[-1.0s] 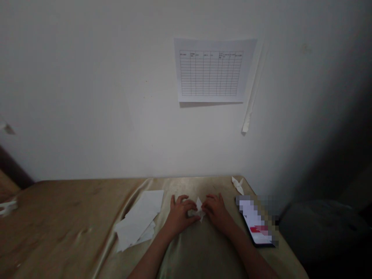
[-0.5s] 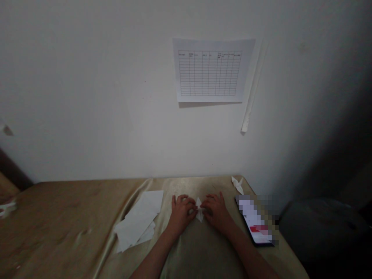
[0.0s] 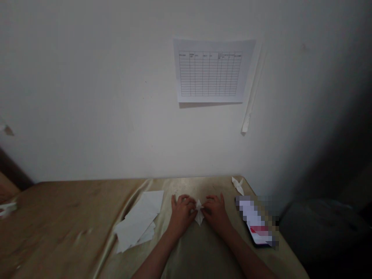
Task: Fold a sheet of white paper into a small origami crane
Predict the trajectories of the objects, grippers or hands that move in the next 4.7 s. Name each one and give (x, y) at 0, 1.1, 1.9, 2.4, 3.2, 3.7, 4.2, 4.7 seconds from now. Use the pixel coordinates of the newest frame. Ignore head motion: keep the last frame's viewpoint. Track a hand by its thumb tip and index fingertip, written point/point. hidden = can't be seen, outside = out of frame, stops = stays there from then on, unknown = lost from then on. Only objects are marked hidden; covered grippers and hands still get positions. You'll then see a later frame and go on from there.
left hand: (196, 211)/(197, 211) (196, 211)/(197, 206) (195, 212)/(198, 206) (194, 212)/(197, 207) (199, 223)/(197, 208) (200, 224)/(198, 208) (200, 225)/(197, 209) (200, 220)/(197, 211)

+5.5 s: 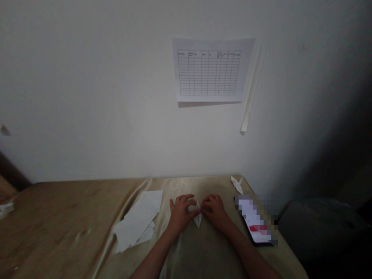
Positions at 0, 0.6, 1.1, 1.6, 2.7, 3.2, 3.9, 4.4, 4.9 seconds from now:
left hand: (198, 212)/(197, 207) (196, 206)/(197, 207) (197, 205)/(198, 206) (194, 202)/(196, 200) (196, 210)/(197, 204) (197, 208)/(197, 207) (196, 205)/(197, 205) (192, 205)/(195, 203) (193, 212)/(195, 207)

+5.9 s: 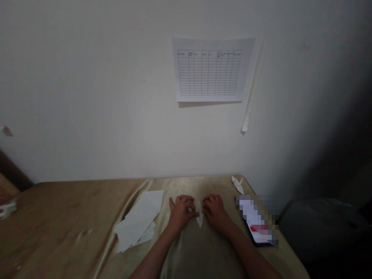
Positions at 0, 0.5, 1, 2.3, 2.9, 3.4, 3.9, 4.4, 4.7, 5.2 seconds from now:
left hand: (198, 212)/(195, 213) (195, 212)/(195, 213) (194, 213)/(194, 212) (196, 215)/(198, 214) (197, 216)/(200, 213) stops
right hand: (206, 209)/(203, 209) (205, 210)/(203, 209) (203, 210)/(203, 209) (204, 208)/(204, 207) (204, 209)/(203, 209) (204, 209)/(205, 209) (204, 211)/(205, 210) (205, 217)/(205, 209) stops

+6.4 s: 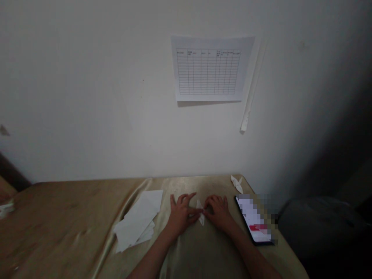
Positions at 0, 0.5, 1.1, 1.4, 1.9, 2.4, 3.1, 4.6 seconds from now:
left hand: (198, 217)/(203, 210) (197, 217)/(203, 208) (199, 216)/(201, 210) (197, 217)/(201, 208) (198, 217)/(199, 202) (195, 216)/(193, 192) (199, 220)/(202, 207) (195, 213)/(195, 196)

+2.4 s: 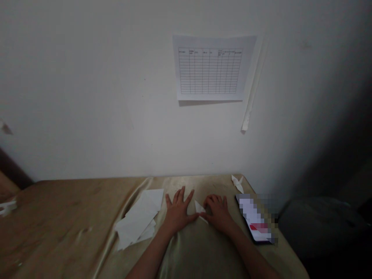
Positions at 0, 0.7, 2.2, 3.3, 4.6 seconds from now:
left hand: (196, 216)/(194, 191) (200, 219)/(202, 206) (196, 212)/(195, 195) (200, 213)/(202, 202) (195, 214)/(199, 204)

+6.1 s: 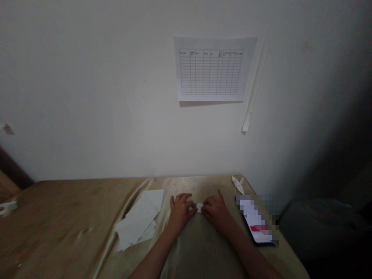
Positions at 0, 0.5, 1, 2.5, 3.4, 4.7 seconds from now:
right hand: (204, 210)/(201, 212) (203, 209)/(202, 211) (204, 208)/(202, 209) (204, 208)/(202, 205) stops

